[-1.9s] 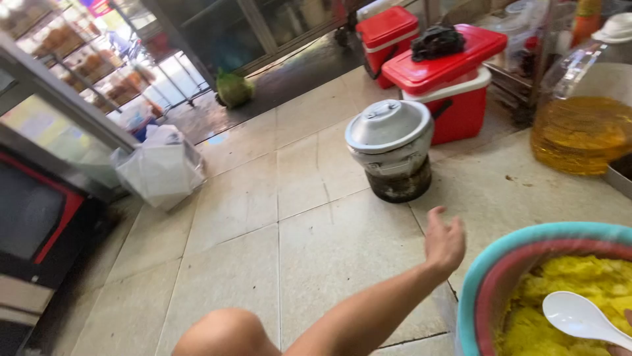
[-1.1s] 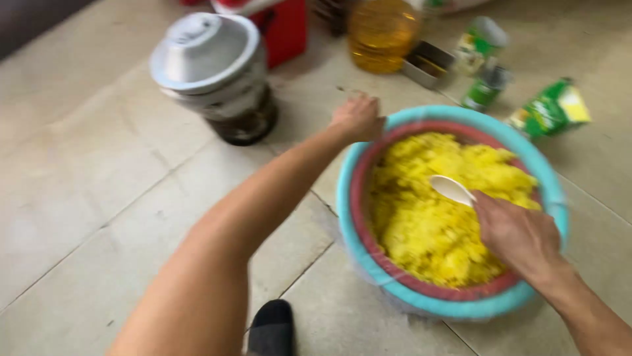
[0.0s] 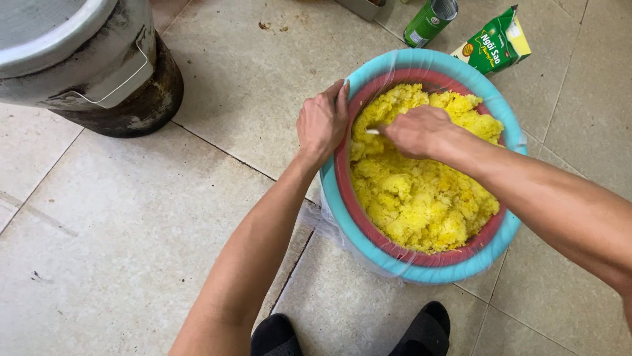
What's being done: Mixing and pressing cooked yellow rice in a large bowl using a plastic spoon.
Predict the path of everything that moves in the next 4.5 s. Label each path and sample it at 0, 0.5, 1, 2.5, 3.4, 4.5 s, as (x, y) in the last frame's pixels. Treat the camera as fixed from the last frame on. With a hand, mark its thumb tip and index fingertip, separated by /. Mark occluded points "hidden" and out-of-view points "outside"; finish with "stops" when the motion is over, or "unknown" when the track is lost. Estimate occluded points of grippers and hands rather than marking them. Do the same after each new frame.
white plastic rice spoon: (374, 132) (404, 165) (390, 167) (369, 161) (441, 162) (386, 177)
left hand: (346, 88)/(341, 83) (345, 88)/(342, 84) (346, 88)/(343, 84) (346, 87)/(342, 81) (346, 88)/(344, 84) (327, 114)/(324, 111)
right hand: (403, 135)/(389, 128) (454, 170)/(414, 158) (435, 173)/(396, 160) (400, 165)/(394, 162) (464, 166)/(446, 152) (414, 187)/(398, 171)

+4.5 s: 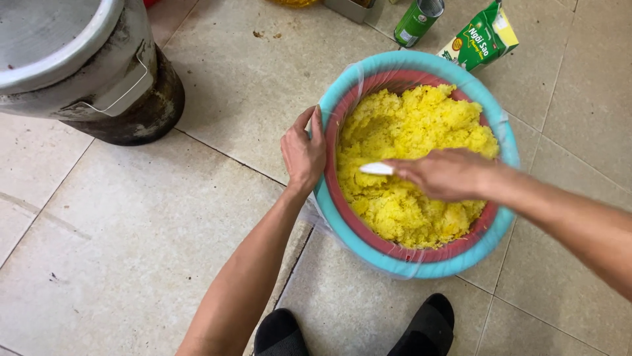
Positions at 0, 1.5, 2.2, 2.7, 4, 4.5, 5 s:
white plastic rice spoon: (377, 169) (437, 145) (495, 128) (519, 206) (578, 142) (501, 105) (412, 123)
cooked yellow rice: (415, 163) (404, 154) stops
sheer white mesh cloth: (338, 208) (338, 208) (322, 140) (334, 128) (314, 169) stops
left hand: (318, 110)/(315, 107) (310, 106)/(305, 109) (462, 242)/(457, 237) (467, 235)/(463, 230) (396, 166)/(402, 150) (358, 123)/(364, 102) (326, 72)/(319, 47)
right hand: (403, 178)/(389, 163) (464, 185)/(469, 182) (491, 177)/(479, 180) (492, 236)/(491, 229) (515, 186)/(516, 174) (482, 157)/(469, 148) (430, 159)/(421, 148)

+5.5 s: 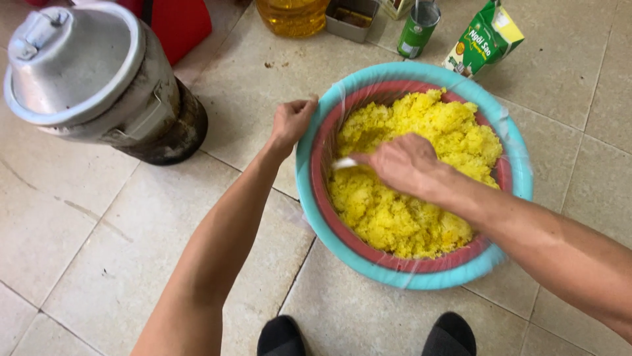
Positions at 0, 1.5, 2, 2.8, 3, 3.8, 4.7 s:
white plastic rice spoon: (346, 163) (345, 175) (366, 127) (362, 149) (352, 187) (375, 215) (415, 176)
cooked yellow rice: (415, 176) (413, 179) (411, 184) (410, 204) (416, 199) (410, 190) (414, 195)
left hand: (315, 100)/(313, 108) (317, 102)/(300, 122) (344, 98)/(326, 94) (309, 162)/(307, 172) (302, 157)/(303, 166) (324, 119)/(324, 125) (322, 118)/(320, 129)
right hand: (375, 161)/(346, 148) (385, 167)/(349, 156) (402, 137)/(377, 128) (381, 155)/(367, 148) (374, 189)/(372, 187) (392, 216)/(376, 206) (434, 192)/(440, 184)

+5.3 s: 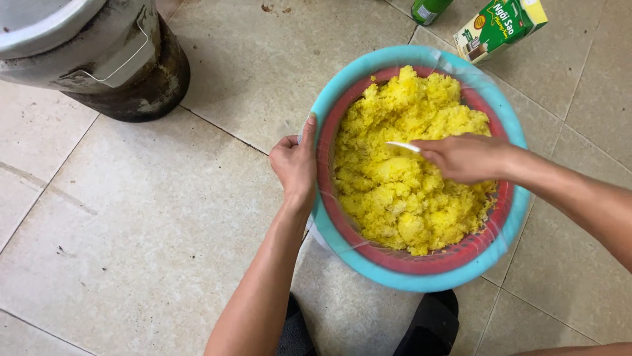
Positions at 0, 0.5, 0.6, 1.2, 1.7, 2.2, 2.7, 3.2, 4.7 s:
white plastic rice spoon: (404, 146) (389, 201) (388, 176) (364, 184) (358, 134) (404, 162) (401, 170) (373, 169) (456, 122)
left hand: (311, 120)/(310, 149) (308, 123)/(307, 152) (309, 122)/(308, 152) (311, 123)/(311, 155) (310, 125)/(311, 155) (309, 124)/(309, 152) (308, 124)/(309, 152) (306, 123)/(307, 151) (272, 147)/(262, 146)
right hand: (425, 160)/(410, 147) (406, 200)/(389, 187) (411, 181)/(394, 169) (384, 191)/(373, 184) (382, 145)/(370, 131) (428, 164)/(409, 150) (422, 180)/(404, 161) (398, 173)/(378, 156) (482, 144)/(465, 122)

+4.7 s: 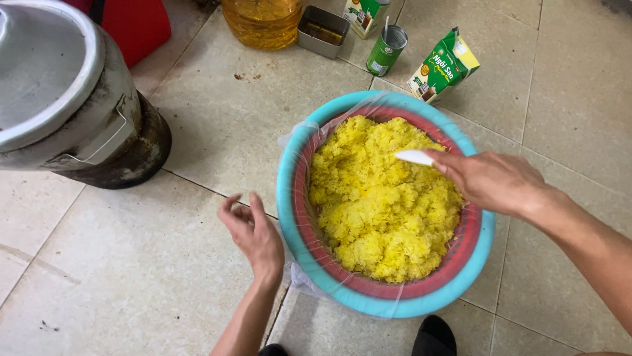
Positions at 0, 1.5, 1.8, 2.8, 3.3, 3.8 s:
white plastic rice spoon: (415, 157) (369, 23) hidden hidden hidden hidden
cooked yellow rice: (385, 198) (385, 198) (391, 191) (471, 205) (473, 202) (422, 203)
sheer white mesh cloth: (301, 213) (314, 152) (361, 100) (428, 129) (415, 134) (428, 127)
left hand: (257, 195)/(249, 195) (306, 94)/(309, 102) (332, 11)/(336, 19) outside outside (491, 56)/(466, 77)
right hand: (438, 175)/(423, 156) (371, 83)/(374, 86) (414, 37)/(411, 42) unknown

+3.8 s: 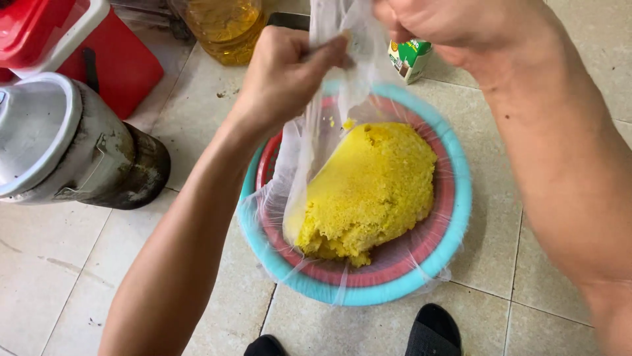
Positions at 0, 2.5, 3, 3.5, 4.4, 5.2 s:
white plastic rice spoon: hidden (386, 208) (329, 212) (353, 178) (391, 194) (413, 193)
cooked yellow rice: (367, 193) (374, 197) (383, 190) (382, 201) (388, 211) (389, 222)
sheer white mesh cloth: (321, 124) hidden hidden hidden (268, 142) (254, 148)
right hand: outside/(408, 18) (411, 226)/(398, 204) (353, 219)/(331, 203) (386, 192)/(369, 177) (412, 204)/(393, 189) (437, 199)/(417, 181)

